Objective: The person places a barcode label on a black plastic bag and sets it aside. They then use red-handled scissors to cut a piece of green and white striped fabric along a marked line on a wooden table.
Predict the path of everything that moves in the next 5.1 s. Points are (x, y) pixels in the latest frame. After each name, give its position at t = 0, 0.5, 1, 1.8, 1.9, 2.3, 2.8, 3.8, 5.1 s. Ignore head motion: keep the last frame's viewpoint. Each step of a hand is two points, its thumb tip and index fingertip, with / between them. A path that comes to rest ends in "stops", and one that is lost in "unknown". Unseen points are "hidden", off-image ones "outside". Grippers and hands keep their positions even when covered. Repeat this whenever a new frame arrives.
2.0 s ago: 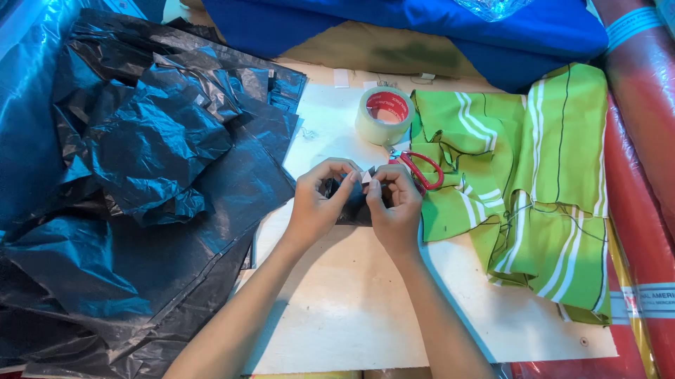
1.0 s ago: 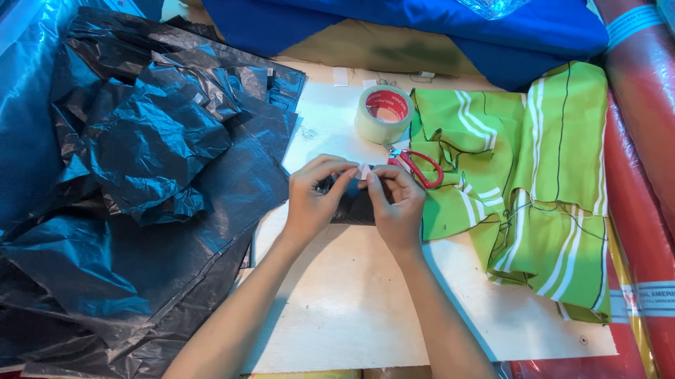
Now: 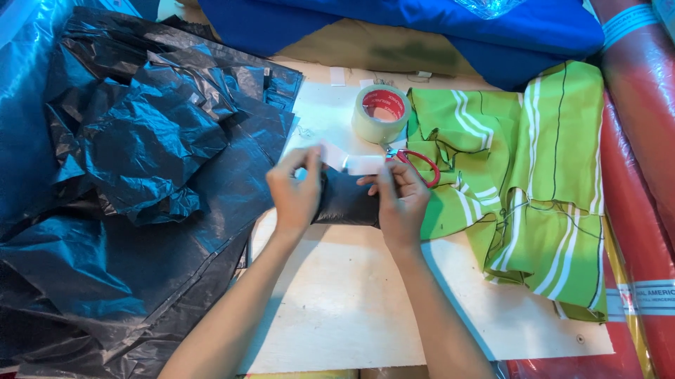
white barcode label: (365, 165) (366, 166) (351, 180) (352, 179) (348, 173) (354, 175) (350, 186) stops
white label backing paper: (333, 156) (305, 143) hidden hidden hidden hidden hidden hidden hidden
left hand: (317, 147)/(325, 160) (309, 146)/(317, 145) (340, 166)/(346, 160) (346, 172)/(350, 164) (338, 164)/(341, 157) (339, 176)/(333, 158) (335, 180)/(340, 176) (340, 189)/(341, 185) (334, 187)/(340, 185)
right hand: (383, 168)/(378, 173) (373, 169)/(374, 169) (350, 181)/(354, 175) (353, 181)/(363, 165) (355, 180)/(368, 166) (367, 177)/(370, 176) (363, 184)/(364, 175) (361, 191)/(373, 185) (368, 180)/(380, 174)

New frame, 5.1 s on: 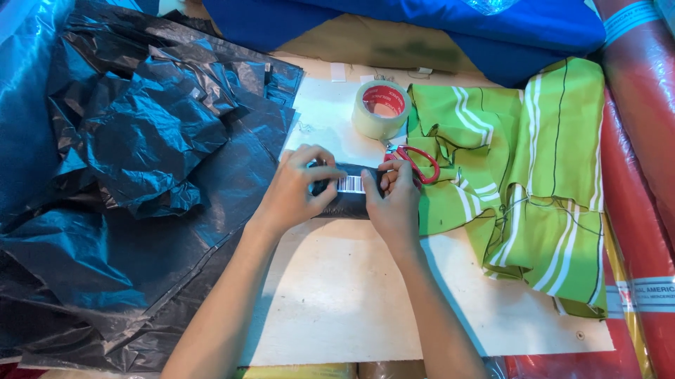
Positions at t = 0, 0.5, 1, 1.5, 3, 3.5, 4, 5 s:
white barcode label: (350, 184) (354, 185) (348, 186) (346, 185) (350, 178) (329, 170) (303, 159) outside
small black plastic package: (348, 193) (350, 192) (347, 194) (347, 193) (354, 178) (336, 171) (317, 160) outside
left hand: (334, 181)/(340, 180) (320, 176)/(325, 188) (319, 171)/(334, 178) (339, 179)/(338, 169) (343, 160)/(341, 143) (325, 148)/(316, 129) (321, 136)/(303, 113) outside
right hand: (368, 175)/(381, 169) (372, 177)/(378, 169) (368, 176)/(379, 169) (374, 178)/(381, 168) (384, 166)/(380, 159) (362, 180)/(412, 145) (349, 175)/(351, 148) outside

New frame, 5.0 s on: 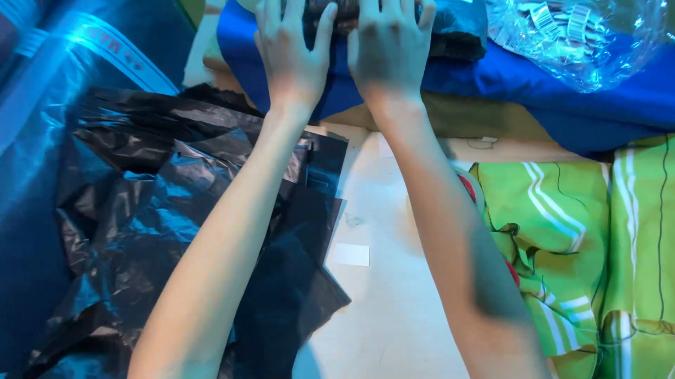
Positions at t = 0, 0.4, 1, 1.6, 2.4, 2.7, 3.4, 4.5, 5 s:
white barcode label: (361, 68) outside outside outside outside outside hidden hidden hidden
small black plastic package: (343, 13) outside outside outside outside stops
green fabric with white stripes: (585, 274) (585, 274) (585, 274) (585, 274) (585, 274) (585, 274) (585, 274) (559, 241) (581, 249)
left hand: (329, 9)/outside (329, 23)/outside (351, 15)/outside (349, 16)/outside (344, 29)/outside (330, 135)/(326, 108) (301, 295)/(286, 263) (548, 269)/(543, 260) (543, 271)/(530, 264)
right hand: (362, 17)/outside (357, 18)/outside (350, 16)/outside (354, 22)/outside (348, 22)/outside (343, 121)/(345, 113) (308, 274)/(309, 255) (538, 273)/(541, 271) (577, 285)/(570, 273)

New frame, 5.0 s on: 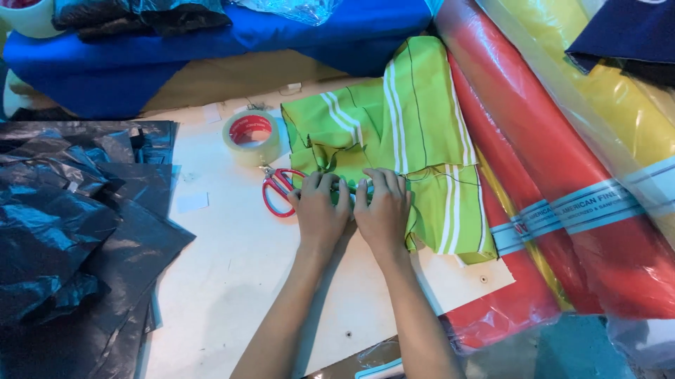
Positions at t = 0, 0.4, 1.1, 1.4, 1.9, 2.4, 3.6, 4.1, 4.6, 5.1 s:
clear tape roll with red core: (252, 137) (252, 137) (252, 137) (252, 137) (248, 138) (225, 150) (208, 183) outside outside outside
left hand: (344, 181)/(339, 181) (319, 174)/(319, 166) (330, 177)/(315, 160) (319, 174)/(318, 162) (217, 158)/(213, 147) (205, 155)/(182, 146) (194, 211)/(183, 193) outside outside outside
right hand: (363, 181)/(363, 175) (345, 184)/(345, 174) (349, 188)/(356, 167) (350, 193)/(346, 186) (244, 164)/(243, 131) (225, 175)/(222, 155) (197, 208)/(197, 185) (24, 265)/outside (11, 295)/outside (13, 286)/outside

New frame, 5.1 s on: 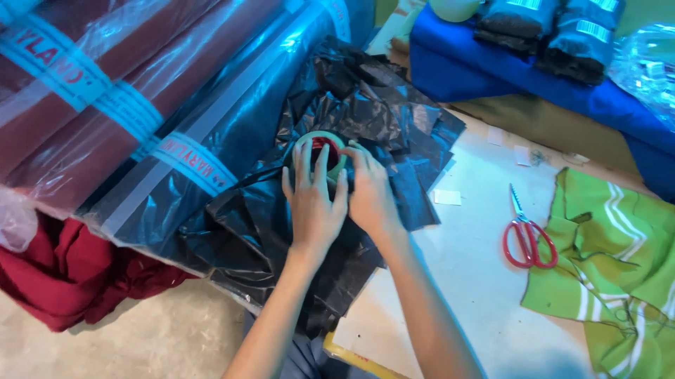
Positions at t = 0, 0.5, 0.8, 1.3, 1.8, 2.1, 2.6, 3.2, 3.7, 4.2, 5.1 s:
red-handled scissors: (524, 231) (524, 231) (524, 231) (524, 231) (524, 231) (522, 231) (562, 234) (624, 255) (633, 253) (519, 223) (550, 230)
green fabric with white stripes: (609, 274) (605, 262) (616, 265) (673, 296) outside outside outside (674, 296) (668, 295) (628, 285) (615, 283)
left hand: (341, 174)/(328, 149) (538, 244)/(537, 222) (544, 242)/(541, 226) (585, 239)/(584, 205) (553, 228)/(569, 221) (513, 186)/(520, 189) (485, 178)/(507, 187) (547, 244)/(546, 228) (551, 246)/(535, 236) (458, 219)/(451, 203) (488, 271)/(506, 238)
right hand: (345, 174)/(340, 151) (536, 246)/(575, 227) (540, 244)/(549, 233) (584, 250)/(590, 254) (604, 266)/(608, 260) (503, 256)/(529, 239) (630, 267)/(594, 259) (636, 266)/(622, 266) (604, 263)/(605, 259) (508, 245)/(508, 236) (521, 263)/(528, 241)

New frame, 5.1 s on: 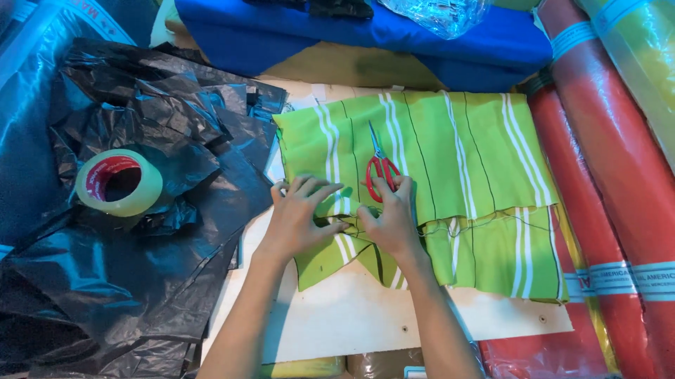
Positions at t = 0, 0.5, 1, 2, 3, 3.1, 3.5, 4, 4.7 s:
red-handled scissors: (380, 166) (386, 165) (397, 165) (374, 173) (406, 155) (407, 162) (401, 160) (390, 171) (392, 165)
left hand: (339, 227)/(342, 190) (371, 228)/(355, 219) (352, 190)/(362, 230) (354, 197)/(335, 180) (356, 179)/(367, 162) (355, 172)/(355, 142) (360, 197)/(342, 140) (345, 170)/(340, 138) (360, 180)/(352, 144)
right hand: (362, 208)/(363, 184) (377, 192)/(373, 176) (390, 183)/(381, 163) (385, 203)/(368, 176) (393, 180)/(385, 153) (380, 184)/(385, 153) (378, 181)/(387, 153) (383, 183)/(373, 169) (376, 171)/(378, 156)

